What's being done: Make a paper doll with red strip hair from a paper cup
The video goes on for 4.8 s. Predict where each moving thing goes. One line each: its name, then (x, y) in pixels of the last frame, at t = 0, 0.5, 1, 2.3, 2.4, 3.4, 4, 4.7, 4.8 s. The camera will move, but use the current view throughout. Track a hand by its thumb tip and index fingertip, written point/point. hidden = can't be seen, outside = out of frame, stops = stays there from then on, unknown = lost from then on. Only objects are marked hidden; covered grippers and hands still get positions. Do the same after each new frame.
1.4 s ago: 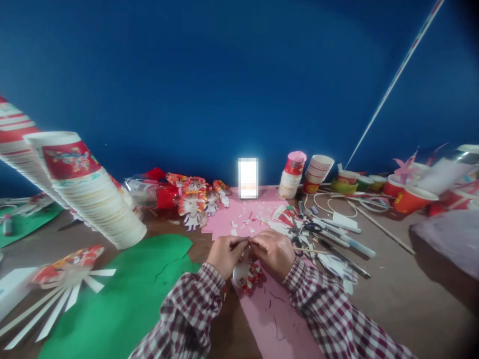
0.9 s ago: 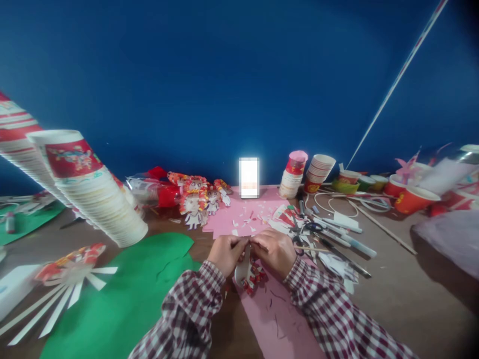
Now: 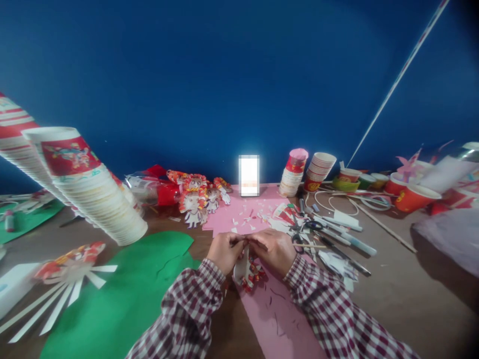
left hand: (248, 240)/(249, 249) (248, 242)/(249, 240) (244, 241)/(250, 237) (249, 237)/(247, 250) (249, 238)/(248, 250) (250, 241)/(247, 232) (248, 237)/(248, 234) (249, 240)/(251, 248) (249, 240)/(249, 252)

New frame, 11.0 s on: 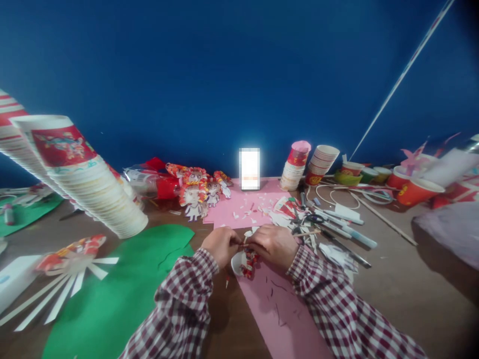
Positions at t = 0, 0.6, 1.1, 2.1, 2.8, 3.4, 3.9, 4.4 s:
thin wooden stick: (280, 237) (279, 238) (279, 238) (283, 235) (283, 234) (283, 231) (289, 231) (288, 227)
left hand: (241, 245)/(241, 248) (241, 246)/(239, 248) (242, 246)/(240, 246) (242, 248)/(243, 254) (243, 247)/(241, 250) (242, 244)/(246, 246) (228, 223)/(224, 228) (234, 233)/(228, 236)
right hand: (249, 244)/(250, 244) (247, 246)/(243, 243) (247, 246)/(242, 244) (250, 248)/(247, 247) (250, 246)/(250, 245) (254, 242)/(250, 242) (267, 230)/(267, 233) (261, 230)/(263, 234)

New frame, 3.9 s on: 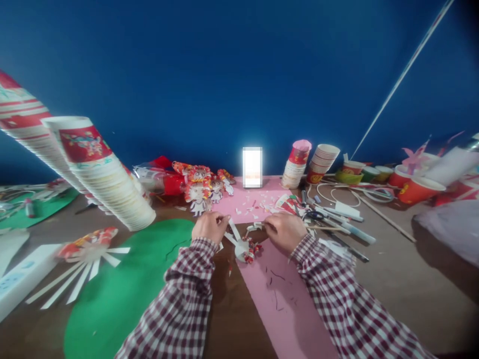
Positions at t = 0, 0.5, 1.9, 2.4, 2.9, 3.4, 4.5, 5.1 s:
red and white paper doll with strip hair: (245, 248) (246, 249) (244, 252) (245, 258) (249, 258) stops
thin wooden stick: (289, 225) (288, 222) (278, 219) (281, 222) (286, 223) stops
left hand: (231, 217)/(227, 223) (236, 227)/(231, 230) (245, 218)/(244, 214) (248, 223)/(249, 222) (249, 221)/(249, 222) (250, 223)/(250, 223) (250, 219)/(248, 229) (250, 223)/(250, 227)
right hand: (268, 224)/(268, 227) (262, 225)/(264, 229) (263, 216)/(258, 215) (258, 220)/(253, 220) (259, 219)/(253, 219) (258, 220)/(253, 217) (257, 222)/(251, 221) (256, 224)/(251, 222)

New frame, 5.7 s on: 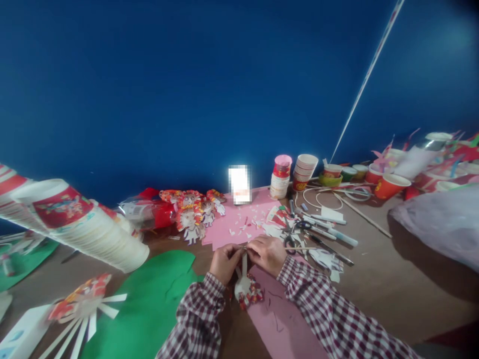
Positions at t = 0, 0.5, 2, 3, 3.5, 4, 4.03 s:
red and white paper doll with strip hair: (247, 289) (248, 290) (248, 286) (247, 284) (249, 279) stops
left hand: (245, 249)/(246, 252) (243, 255)/(244, 253) (244, 253)/(244, 250) (244, 251)/(242, 244) (244, 252)/(244, 242) (244, 250)/(248, 251) (244, 250)/(248, 252)

